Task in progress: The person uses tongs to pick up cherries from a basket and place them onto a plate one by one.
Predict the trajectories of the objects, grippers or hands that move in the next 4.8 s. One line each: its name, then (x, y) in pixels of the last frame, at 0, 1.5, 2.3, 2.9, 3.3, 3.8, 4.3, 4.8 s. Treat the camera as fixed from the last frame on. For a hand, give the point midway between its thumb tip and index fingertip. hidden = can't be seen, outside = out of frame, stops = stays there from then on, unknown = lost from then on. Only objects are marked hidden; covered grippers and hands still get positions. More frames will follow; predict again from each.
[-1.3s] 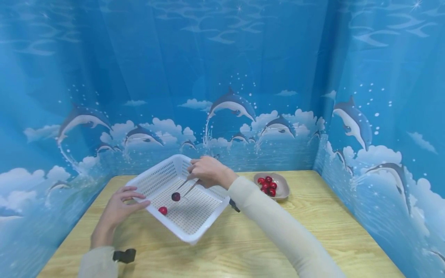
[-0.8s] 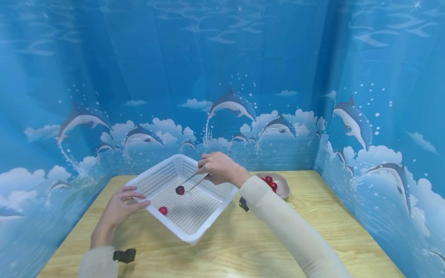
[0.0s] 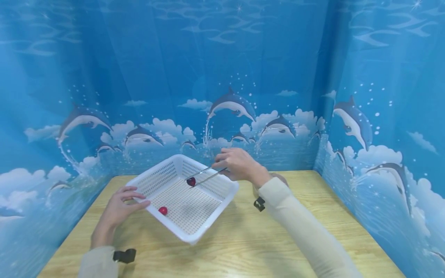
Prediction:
metal tongs: (209, 172) (242, 168) (259, 168) (272, 169) (283, 173) (290, 176) (297, 178) (300, 181)
dark red cherry: (191, 181) (222, 174) (237, 171) (250, 172) (261, 175) (268, 177) (275, 179) (279, 182)
right hand: (213, 173) (248, 169) (265, 169) (278, 171) (288, 175) (295, 177) (301, 179) (303, 182)

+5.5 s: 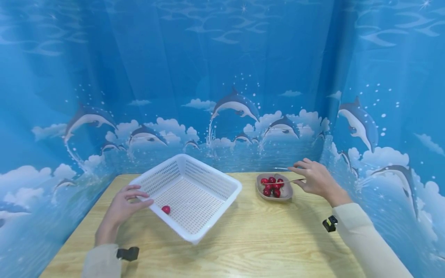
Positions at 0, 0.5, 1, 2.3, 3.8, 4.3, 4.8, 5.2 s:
metal tongs: (289, 175) (267, 170) (246, 171) (193, 183) (178, 195) (177, 194) (176, 195) (181, 191)
right hand: (290, 176) (272, 173) (250, 171) (198, 181) (182, 194) (183, 192) (184, 190) (186, 189)

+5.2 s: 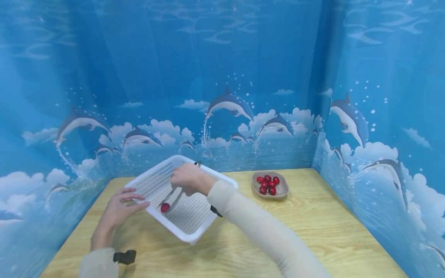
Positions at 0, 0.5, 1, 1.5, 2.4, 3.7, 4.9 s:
metal tongs: (177, 192) (183, 188) (198, 182) (216, 177) (242, 170) (284, 172) (305, 179)
bright red cherry: (165, 208) (167, 202) (179, 193) (195, 186) (220, 175) (260, 175) (279, 186)
right hand: (182, 189) (187, 187) (203, 182) (221, 177) (249, 170) (290, 173) (306, 181)

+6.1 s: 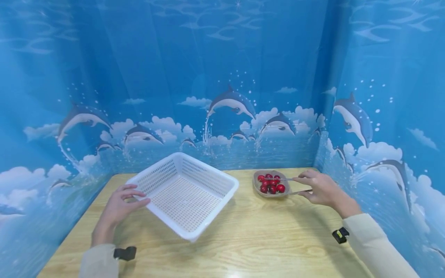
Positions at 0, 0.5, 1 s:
metal tongs: (296, 186) (274, 203) hidden
right hand: (294, 188) (273, 202) unknown

